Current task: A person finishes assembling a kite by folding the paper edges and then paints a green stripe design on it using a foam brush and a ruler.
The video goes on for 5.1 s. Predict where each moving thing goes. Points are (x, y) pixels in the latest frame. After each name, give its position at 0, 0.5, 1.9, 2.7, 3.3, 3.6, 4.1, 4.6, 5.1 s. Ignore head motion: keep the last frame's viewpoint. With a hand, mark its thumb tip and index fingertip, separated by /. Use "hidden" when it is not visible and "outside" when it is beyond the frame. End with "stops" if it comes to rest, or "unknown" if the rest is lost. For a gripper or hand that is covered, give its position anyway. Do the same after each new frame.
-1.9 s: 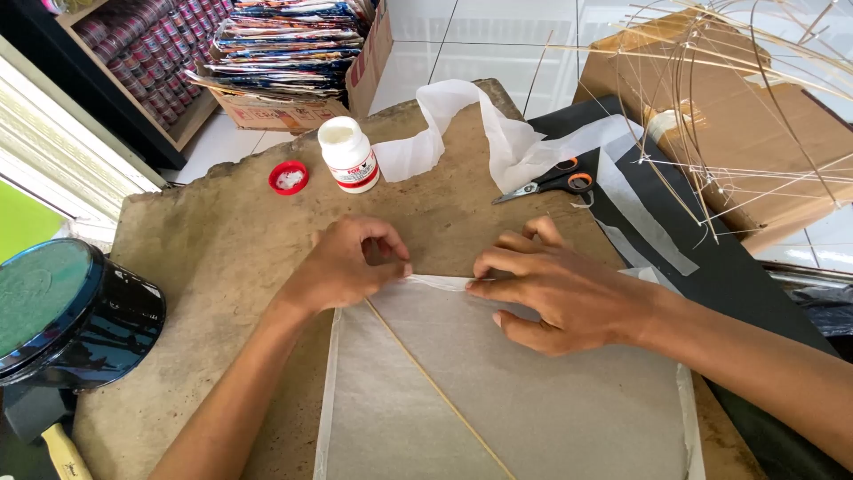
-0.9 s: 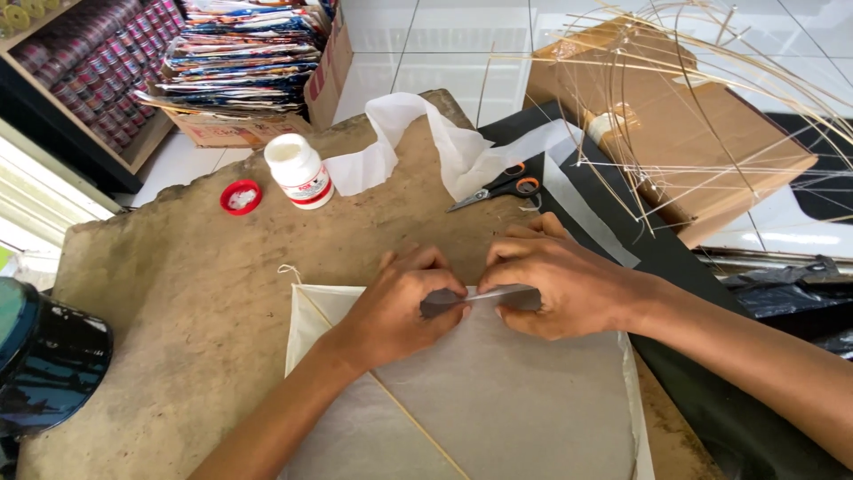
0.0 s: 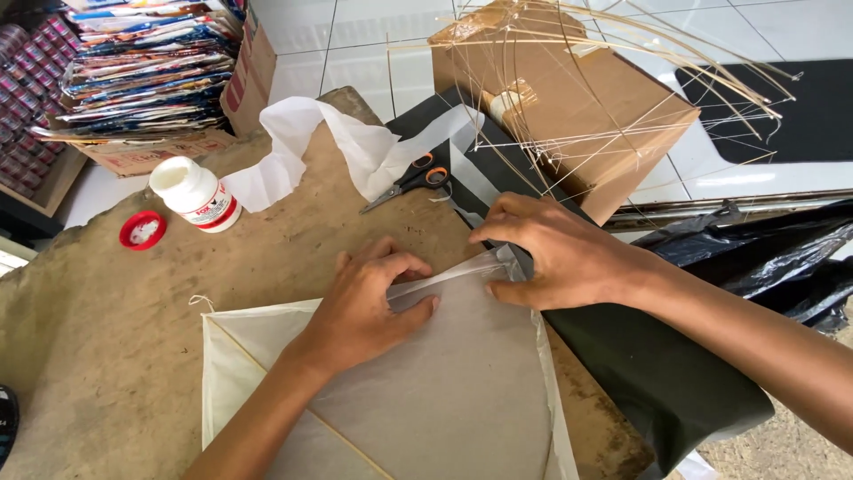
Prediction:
white paper kite with bamboo frame: (384, 437) (385, 441) (338, 450) stops
left hand: (436, 300)/(431, 279) (429, 295)/(425, 280) (406, 301)/(401, 280) (409, 298)/(405, 295) (409, 298)/(405, 301) (408, 304)/(405, 304) (397, 321)/(404, 309) (393, 331)/(403, 315) (392, 329)/(396, 322)
right hand: (496, 286)/(473, 246) (506, 259)/(481, 245) (462, 263)/(444, 264) (460, 267)/(452, 280) (464, 271)/(464, 285) (468, 272)/(463, 285) (471, 271)/(461, 288) (477, 272)/(453, 290) (481, 281)/(458, 292)

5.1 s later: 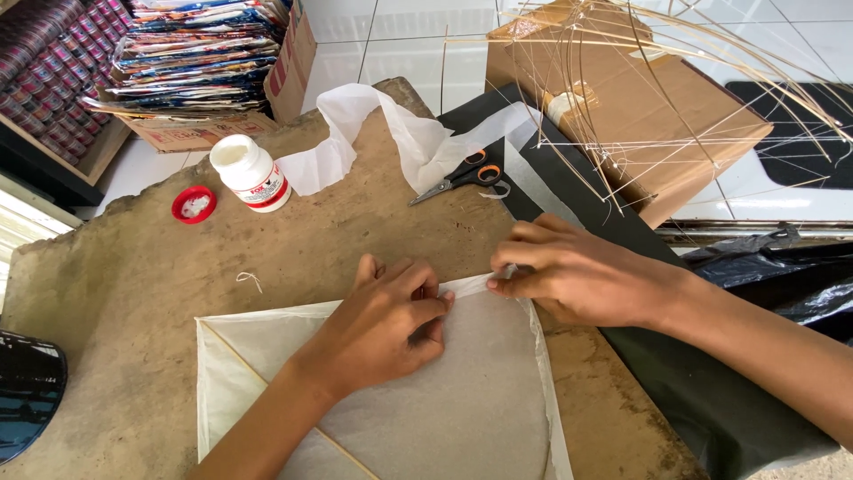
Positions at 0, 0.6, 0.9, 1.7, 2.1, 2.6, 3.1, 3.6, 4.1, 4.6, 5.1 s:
left hand: (436, 323)/(439, 317) (425, 327)/(451, 314) (398, 330)/(428, 310) (355, 322)/(384, 303) (386, 332)/(406, 312) (433, 326)/(429, 307) (492, 314)/(477, 293) (495, 309)/(478, 295) (492, 313)/(475, 294) (465, 327)/(472, 287) (468, 324)/(474, 290)
right hand: (529, 283)/(504, 292) (542, 298)/(498, 293) (536, 296)/(492, 294) (508, 282)/(492, 294) (485, 319)/(444, 304) (521, 281)/(506, 279) (530, 272)/(515, 281) (546, 283)/(529, 290) (567, 283)/(527, 286) (563, 278)/(520, 280) (546, 285)/(509, 285)

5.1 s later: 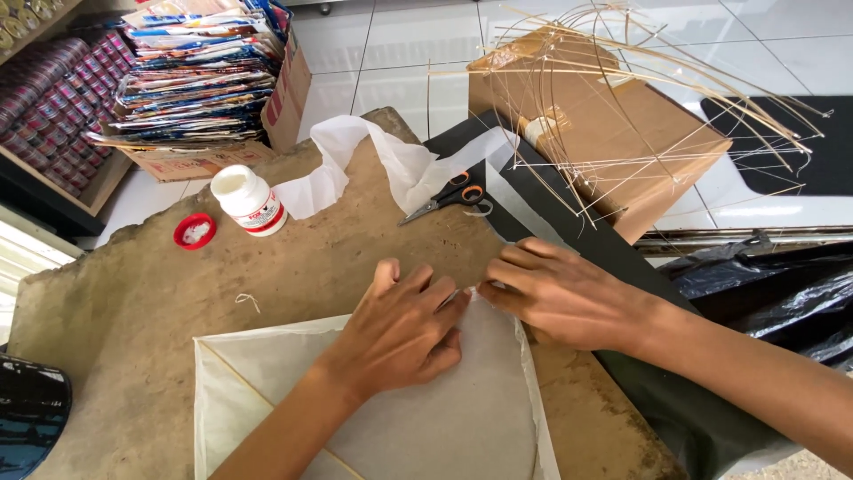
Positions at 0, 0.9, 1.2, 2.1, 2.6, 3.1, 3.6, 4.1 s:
white paper kite with bamboo frame: (373, 453) (378, 456) (378, 455) (382, 473) outside (385, 479) outside (393, 462)
left hand: (456, 336)/(460, 303) (420, 346)/(422, 318) (436, 341)/(446, 314) (330, 361)/(326, 377) outside outside outside (368, 479)/outside
right hand: (528, 296)/(493, 296) (525, 299)/(469, 293) (510, 301)/(475, 294) (516, 294)/(508, 291) (471, 316)/(502, 309) (476, 280)/(534, 283) (505, 246)/(530, 242) (528, 250)/(500, 233)

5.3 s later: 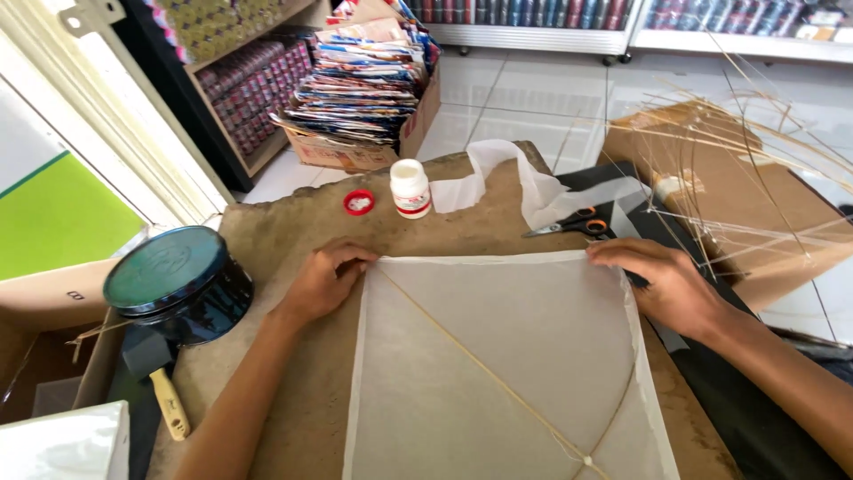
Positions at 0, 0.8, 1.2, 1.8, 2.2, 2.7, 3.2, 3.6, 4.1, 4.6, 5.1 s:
white paper kite with bamboo frame: (498, 387) (483, 389) (474, 386) (472, 381) (477, 380) (478, 380) (469, 383) (473, 391) (476, 392) (477, 394) (467, 385)
left hand: (363, 266)/(377, 259) (350, 269)/(361, 263) (343, 275)/(352, 267) (340, 267)/(349, 261) (337, 269)/(351, 266) (395, 303)/(406, 294) (458, 333)/(466, 322) (457, 345)/(468, 340) (470, 379)/(466, 390) (473, 378)/(465, 387) (460, 366)/(457, 376)
right hand: (621, 279)/(592, 261) (604, 399)/(602, 399) (538, 421)/(578, 411) (502, 345)/(518, 362) (507, 330)/(550, 346) (504, 312)/(504, 323) (500, 314)/(507, 316) (498, 315)/(529, 327) (516, 321)/(519, 326) (525, 292)/(560, 308) (546, 280)/(525, 278)

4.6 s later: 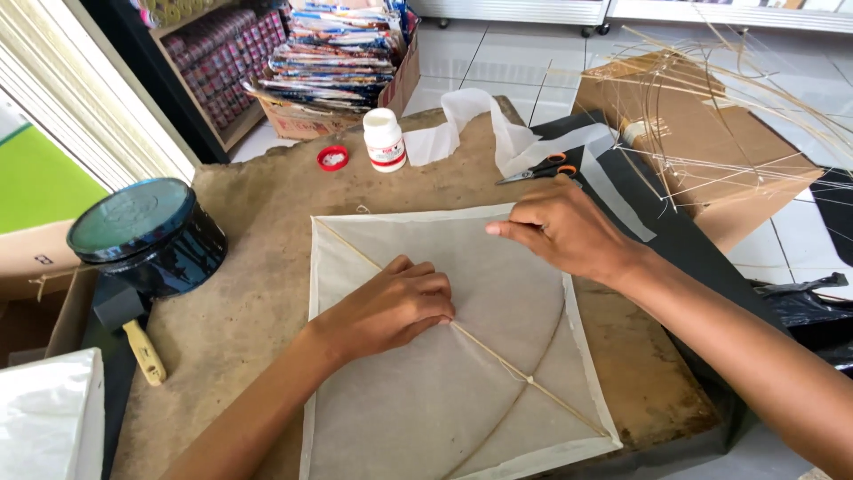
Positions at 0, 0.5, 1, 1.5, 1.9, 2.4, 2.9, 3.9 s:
white paper kite with bamboo frame: (449, 331) (439, 320) (422, 292) (417, 285) (421, 267) (413, 200) (377, 155) (442, 290)
left hand: (445, 316)/(438, 325) (431, 302)/(429, 312) (413, 270)/(408, 279) (403, 255)/(400, 263) (401, 235)/(404, 239) (385, 169)/(392, 172) (326, 180)/(326, 147) (339, 230)/(346, 209)
right hand: (492, 228)/(527, 243) (512, 214)/(491, 212) (527, 244)/(517, 245) (531, 209)/(533, 203) (551, 183)/(549, 169) (559, 131)/(554, 100) (524, 63)/(520, 48) (514, 203)/(510, 204)

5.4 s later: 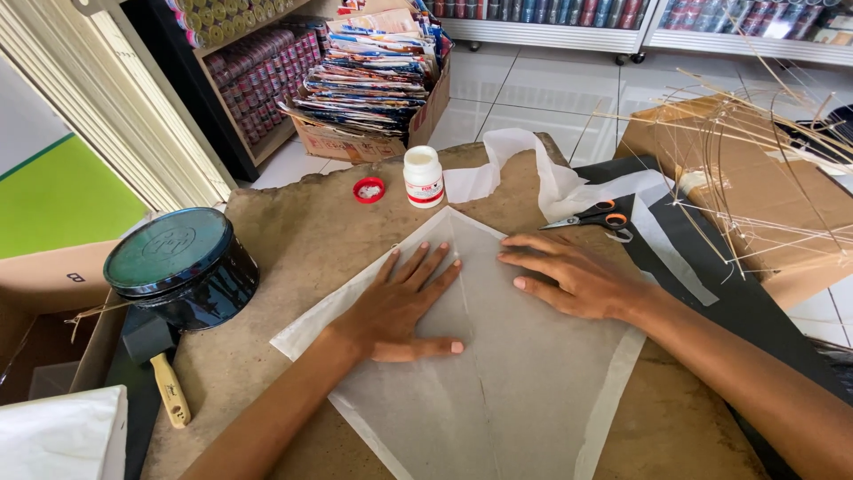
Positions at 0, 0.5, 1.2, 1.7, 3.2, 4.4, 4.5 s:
left hand: (467, 352)/(461, 266) (469, 355)/(471, 275) (462, 403)/(480, 329) (449, 254)/(463, 221) (425, 248)/(455, 227) stops
right hand: (519, 284)/(498, 261) (517, 286)/(498, 265) (518, 285)/(499, 263) (467, 331)/(443, 299) (472, 281)/(457, 261) (520, 425)/(489, 411) (497, 450)/(499, 440)

